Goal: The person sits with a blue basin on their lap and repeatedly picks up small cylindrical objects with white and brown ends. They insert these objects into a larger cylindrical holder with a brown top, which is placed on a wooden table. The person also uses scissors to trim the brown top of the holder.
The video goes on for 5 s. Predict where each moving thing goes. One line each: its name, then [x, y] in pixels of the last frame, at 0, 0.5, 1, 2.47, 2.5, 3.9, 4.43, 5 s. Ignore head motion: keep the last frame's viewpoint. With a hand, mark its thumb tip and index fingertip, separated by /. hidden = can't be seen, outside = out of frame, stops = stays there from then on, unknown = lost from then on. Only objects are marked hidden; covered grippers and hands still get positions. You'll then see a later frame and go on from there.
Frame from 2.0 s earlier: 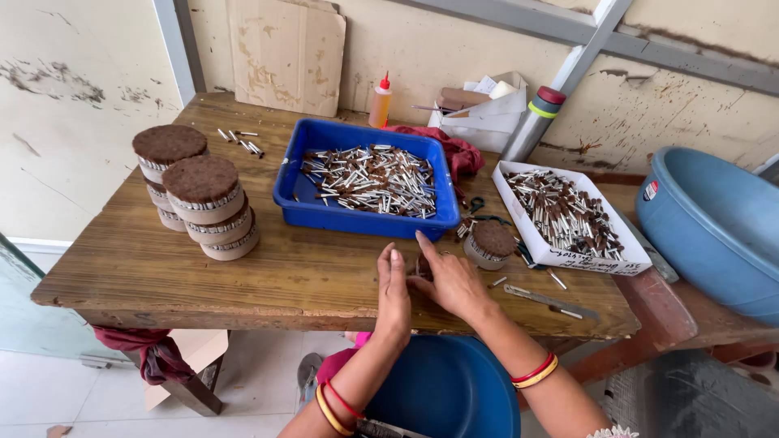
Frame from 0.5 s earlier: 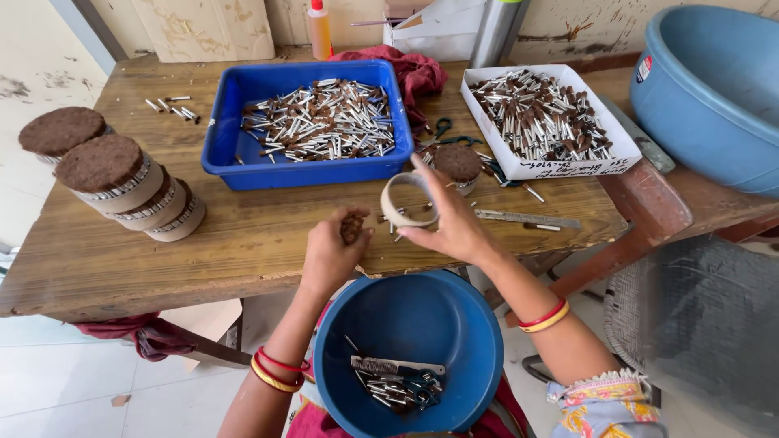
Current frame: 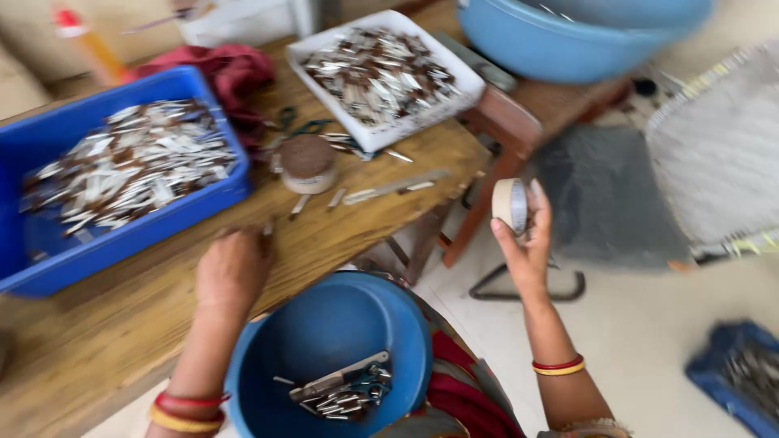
cardboard ring: [511, 207] [684, 403] hidden hidden hidden hidden hidden hidden
bunch of small brush heads with brown bristles: hidden hidden hidden [333, 400] [333, 401] [321, 397] [328, 383] [312, 398]
right hand: [496, 221]/[534, 184] [683, 384]/[694, 421] [742, 267]/outside [320, 196]/[320, 186] [319, 197]/[319, 184] [302, 201]/[307, 198] [322, 386]/[310, 383] [319, 426]/[259, 396]

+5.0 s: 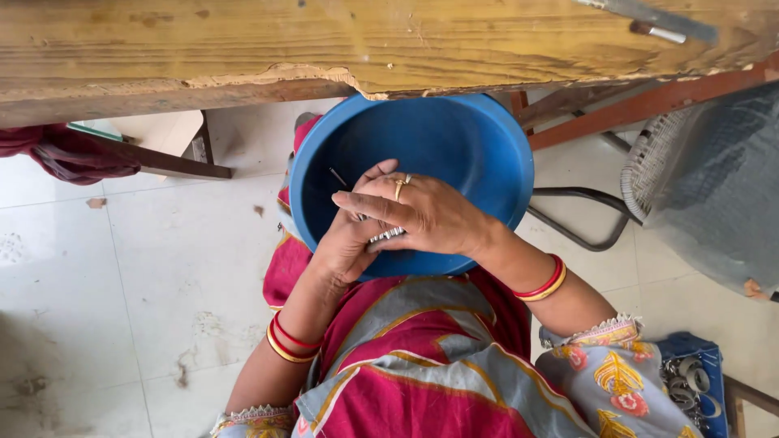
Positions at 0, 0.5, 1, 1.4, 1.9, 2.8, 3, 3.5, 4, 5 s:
bunch of small brush heads with brown bristles: [382, 229] [341, 231] [361, 236] [388, 250] [383, 234] [377, 251] [384, 258] [388, 251] [401, 238] [371, 232]
left hand: [395, 212]/[390, 166] [341, 197]/[346, 180] [362, 213]/[359, 197] [400, 239]/[393, 188] [403, 246]/[360, 172] [386, 222]/[386, 192] [395, 243]/[398, 193] [412, 253]/[375, 180] [416, 249]/[367, 174] [396, 236]/[374, 183]
right hand: [375, 257]/[340, 196] [398, 234]/[400, 227] [412, 221]/[415, 212] [382, 268]/[359, 208] [390, 238]/[383, 215] [362, 272]/[345, 218] [373, 279]/[356, 234] [422, 263]/[387, 259] [395, 253]/[383, 236] [396, 226]/[395, 216]

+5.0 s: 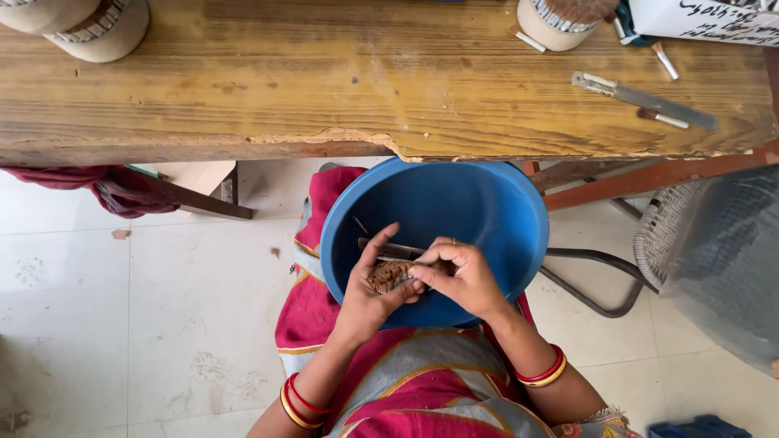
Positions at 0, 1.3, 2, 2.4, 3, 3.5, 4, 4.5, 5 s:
left hand: [417, 283]/[397, 228] [409, 276]/[398, 228] [412, 280]/[403, 229] [409, 276]/[399, 229] [410, 276]/[402, 234] [412, 278]/[410, 231] [405, 270]/[407, 235] [404, 270]/[403, 230] [419, 280]/[414, 225]
right hand: [417, 272]/[416, 262] [425, 248]/[422, 245] [421, 257]/[416, 260] [421, 245]/[417, 246] [420, 245]/[415, 244] [427, 245]/[423, 251] [467, 242]/[459, 258] [576, 130]/[581, 109] [435, 249]/[425, 254]

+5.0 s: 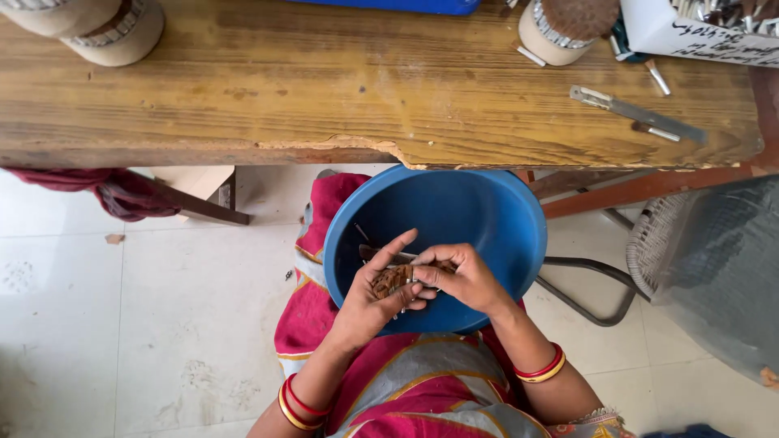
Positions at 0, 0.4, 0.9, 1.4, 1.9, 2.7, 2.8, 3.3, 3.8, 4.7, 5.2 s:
bunch of small brush heads with brown bristles: [392, 281] [387, 280] [379, 273] [383, 273] [383, 275] [383, 278] [386, 276] [374, 276] [364, 269] [382, 282] [393, 275]
left hand: [416, 287]/[412, 233] [415, 286]/[411, 234] [398, 272]/[393, 239] [407, 280]/[400, 239] [408, 283]/[401, 239] [406, 284]/[400, 231] [408, 284]/[401, 229] [398, 273]/[392, 231] [391, 267]/[389, 242] [410, 291]/[391, 234] [411, 276]/[400, 229]
right hand: [432, 257]/[422, 262] [433, 248]/[427, 254] [435, 240]/[429, 247] [411, 269]/[407, 266] [415, 264]/[414, 270] [428, 241]/[424, 247] [419, 247]/[416, 253] [406, 251]/[405, 253] [389, 234]/[390, 228] [442, 330]/[387, 318] [438, 253]/[430, 242]

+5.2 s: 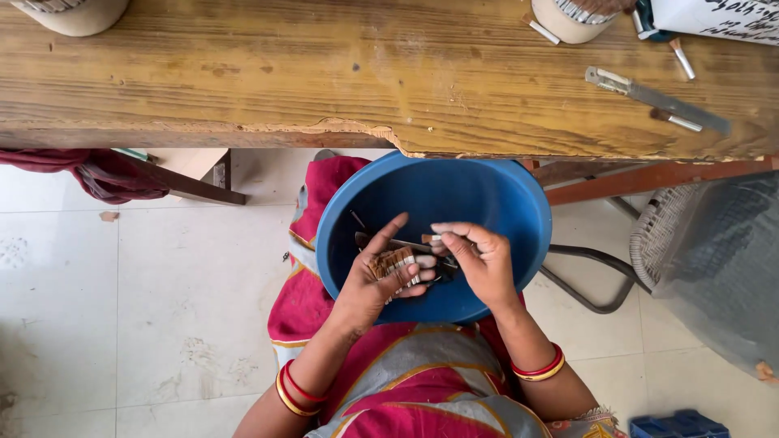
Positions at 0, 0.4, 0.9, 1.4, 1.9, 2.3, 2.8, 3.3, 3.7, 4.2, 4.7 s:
bunch of small brush heads with brown bristles: [394, 265] [384, 265] [377, 258] [382, 264] [373, 264] [379, 264] [379, 268] [380, 271] [384, 271] [386, 264] [379, 262]
single brush head with silver ferrule: [432, 238] [445, 66] hidden hidden hidden hidden hidden hidden hidden hidden hidden
left hand: [414, 266]/[403, 216] [404, 263]/[407, 233] [395, 264]/[386, 208] [406, 272]/[395, 209] [408, 272]/[404, 219] [403, 269]/[395, 222] [401, 276]/[391, 216] [406, 280]/[395, 216] [410, 281]/[403, 221] [400, 267]/[396, 225] [401, 263]/[399, 223]
right hand: [442, 242]/[434, 230] [460, 87]/[450, 46] [409, 242]/[407, 237] [417, 237]/[414, 240] [401, 252]/[398, 250] [436, 222]/[413, 243] [428, 233]/[423, 238] [417, 243]/[411, 244] [409, 251]/[403, 256] [418, 249]/[406, 255] [414, 243]/[410, 245]

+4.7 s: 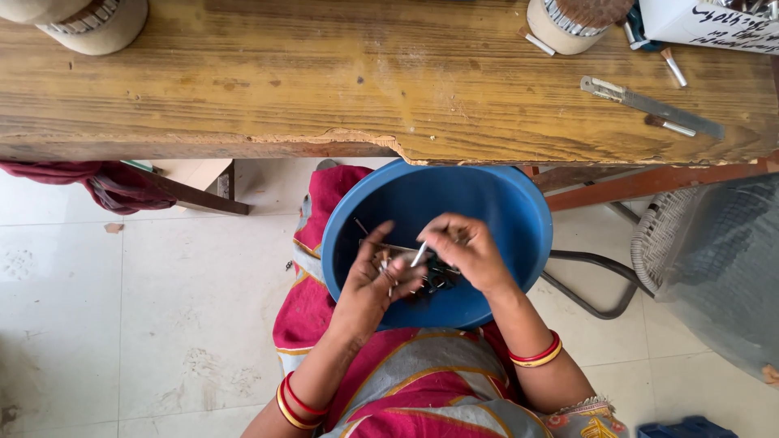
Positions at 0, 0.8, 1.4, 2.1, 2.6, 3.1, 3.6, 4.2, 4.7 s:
bunch of small brush heads with brown bristles: [387, 268] [405, 267] [413, 273] [469, 276] [492, 273] [503, 275] [496, 276] [450, 243] [436, 240]
scissors with dark green handles: [442, 274] [442, 274] [442, 274] [440, 273] [448, 277] [456, 278] [452, 279] [429, 294] [429, 294]
left hand: [409, 268]/[406, 229] [417, 279]/[413, 229] [420, 284]/[403, 224] [386, 263]/[382, 223] [398, 283]/[400, 221] [398, 286]/[399, 221] [396, 285]/[398, 220] [413, 276]/[403, 212] [407, 268]/[416, 266]
right hand: [421, 248]/[417, 250] [440, 242]/[435, 243] [452, 223]/[439, 237] [453, 292]/[446, 259] [472, 304]/[450, 264] [482, 306]/[461, 267] [475, 307]/[453, 272] [425, 247]/[421, 244] [411, 243]/[411, 249]

